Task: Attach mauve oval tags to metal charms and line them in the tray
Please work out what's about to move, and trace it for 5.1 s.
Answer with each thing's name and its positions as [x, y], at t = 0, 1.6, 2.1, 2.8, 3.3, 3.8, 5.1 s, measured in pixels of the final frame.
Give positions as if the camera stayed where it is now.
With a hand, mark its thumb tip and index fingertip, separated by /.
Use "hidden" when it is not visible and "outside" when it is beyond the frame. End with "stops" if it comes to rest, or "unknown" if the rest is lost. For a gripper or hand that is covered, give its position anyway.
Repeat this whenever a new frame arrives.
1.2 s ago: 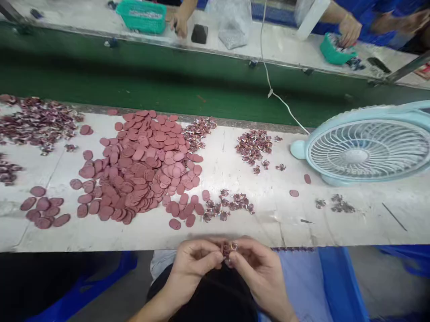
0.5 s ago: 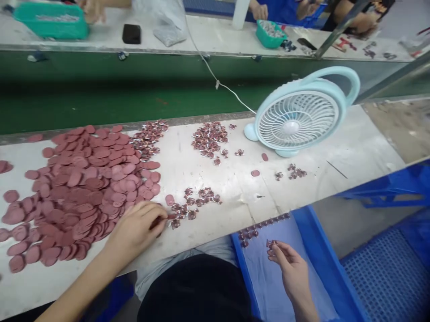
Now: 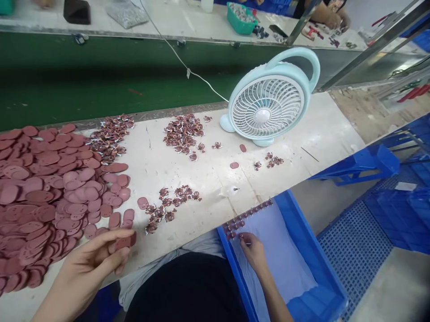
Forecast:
clear glue bottle: [226, 192] [203, 251] [200, 254] [214, 219] [221, 198] stops
mauve oval tag: [126, 240] [142, 269] [140, 268] [136, 266] [117, 268] [113, 272] [129, 280]
metal charm: [197, 196] [197, 196] [197, 196] [197, 196] [197, 196] hidden [180, 256]
left hand: [129, 246]/[130, 231] [150, 268]/[156, 251] [147, 266]/[156, 250] [144, 265]/[153, 249] [122, 266]/[134, 249] [119, 269]/[131, 252] [145, 282]/[146, 262]
right hand: [241, 235]/[241, 236] [188, 260]/[189, 239] [181, 260]/[185, 240] [212, 216]/[202, 212] [191, 218]/[186, 220] unknown

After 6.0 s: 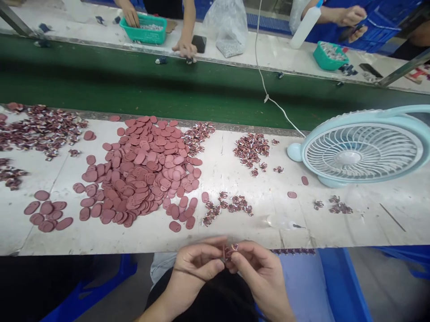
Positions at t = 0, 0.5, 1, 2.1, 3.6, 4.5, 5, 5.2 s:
clear glue bottle: [277, 223] [277, 223] [277, 223] [277, 223] [270, 264] [284, 244] [284, 225] [284, 225]
mauve oval tag: [226, 254] [301, 282] [276, 270] hidden hidden hidden hidden hidden
metal charm: [232, 250] [302, 275] [277, 267] hidden hidden hidden hidden hidden
mauve oval tag: [190, 223] [193, 216] hidden [224, 258] [227, 257] [226, 253] [209, 245] [209, 248]
left hand: [223, 260]/[222, 256] [187, 232]/[199, 226] unknown
right hand: [234, 258]/[233, 253] [303, 276]/[302, 276] [276, 267]/[276, 265] [299, 236]/[275, 231] [257, 264]/[260, 249] [289, 242]/[273, 235] [280, 229]/[268, 227] [248, 218]/[247, 209]

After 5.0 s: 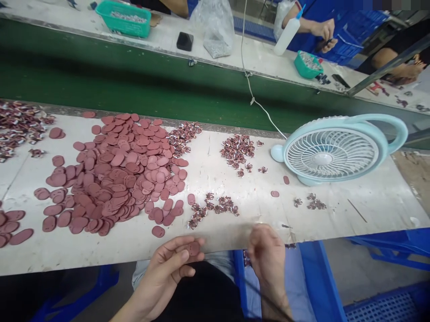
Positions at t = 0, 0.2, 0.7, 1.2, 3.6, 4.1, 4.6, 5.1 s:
mauve oval tag: [193, 249] [192, 252] [192, 252] [199, 255] hidden hidden [198, 272] [199, 259]
metal charm: [235, 210] [233, 210] [237, 228] [226, 253] [260, 259] [256, 269] [233, 221] [224, 217]
left hand: [192, 248]/[195, 239] [190, 250]/[194, 242] [190, 253]/[194, 243] [198, 257]/[199, 246] [196, 255]/[196, 249] [201, 254]/[200, 248] [196, 287]/[193, 266] [199, 275]/[201, 246]
right hand: [262, 227]/[252, 226] [233, 218]/[232, 209] [234, 227]/[238, 227] [226, 255]/[223, 253] [267, 259]/[265, 256] [256, 270]/[254, 263] [236, 231]/[233, 221] [203, 244]/[201, 261]

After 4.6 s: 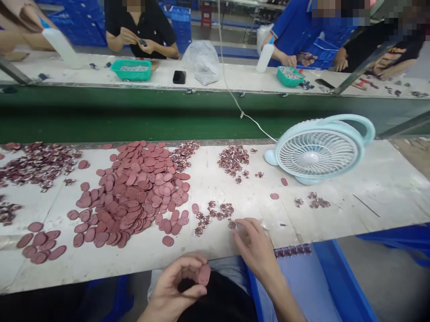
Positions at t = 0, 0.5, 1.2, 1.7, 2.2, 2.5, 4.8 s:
mauve oval tag: [204, 275] [203, 260] [188, 248] [187, 250] [202, 259] [203, 261] [285, 267]
metal charm: [232, 224] [224, 221] [214, 224] [210, 235] [200, 254] [201, 255] [281, 262]
mauve oval tag: [168, 241] [168, 241] [168, 241] [168, 241] [168, 241] [168, 241] [175, 258]
left hand: [204, 289]/[199, 269] [204, 275]/[204, 249] [186, 249]/[189, 241] [184, 251]/[189, 243] [199, 266]/[200, 251] [202, 266]/[200, 267] [173, 253]/[178, 246]
right hand: [237, 234]/[234, 226] [206, 247]/[206, 263] [218, 228]/[215, 224] [215, 238]/[213, 240] [207, 265]/[201, 256] [206, 264]/[201, 260] [283, 259]/[286, 261]

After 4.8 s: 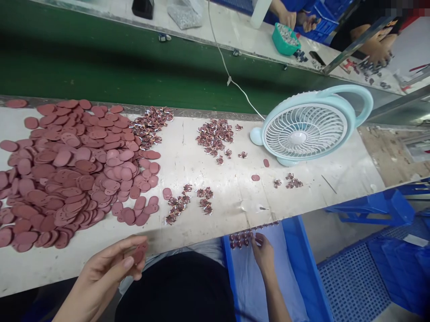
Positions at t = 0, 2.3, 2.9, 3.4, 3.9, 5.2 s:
clear glue bottle: [250, 207] [236, 248] [249, 234] [243, 261] hidden [246, 203]
mauve oval tag: [138, 254] [183, 253] [180, 251] [178, 255] [175, 256] [168, 250]
metal charm: hidden [200, 210] [200, 210] [200, 210] [200, 210] [188, 253]
left hand: [133, 251]/[142, 240] [183, 250]/[188, 242] [178, 249]/[182, 242] [176, 257]/[180, 243] [174, 260]/[179, 246] [168, 255]/[170, 242]
right hand: [256, 233]/[258, 234] [220, 252]/[220, 236] [245, 233]/[231, 226] [233, 267]/[228, 243] unknown

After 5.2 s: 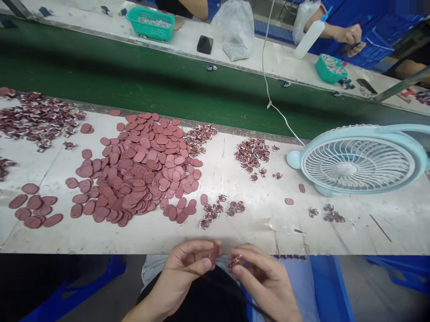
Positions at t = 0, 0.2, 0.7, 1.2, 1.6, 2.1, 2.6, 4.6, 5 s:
clear glue bottle: [278, 226] [278, 226] [278, 226] [278, 226] [278, 226] [278, 226] [278, 226] [276, 283] [275, 277]
mauve oval tag: [214, 253] [217, 259] [218, 261] [220, 253] [271, 265] [288, 275] [282, 269] hidden hidden
metal charm: [235, 261] [225, 259] [224, 257] [226, 250] [281, 262] [290, 272] [284, 266] hidden hidden
mauve oval tag: [189, 209] [189, 209] [189, 209] [189, 209] [194, 204] [197, 222] [205, 235] [224, 265] [225, 265]
left hand: [211, 258]/[212, 246] [216, 267]/[215, 254] [219, 265]/[218, 271] [217, 259]/[216, 261] [195, 217]/[195, 212] [202, 227]/[201, 217] [205, 234]/[203, 225] [224, 264]/[226, 253] [223, 263]/[226, 253]
right hand: [235, 268]/[230, 253] [225, 271]/[218, 260] [221, 272]/[218, 262] [221, 263]/[219, 253] [280, 270]/[276, 263] [293, 272]/[290, 271] [282, 263]/[282, 262] [266, 282]/[268, 262] [276, 273]/[269, 253]

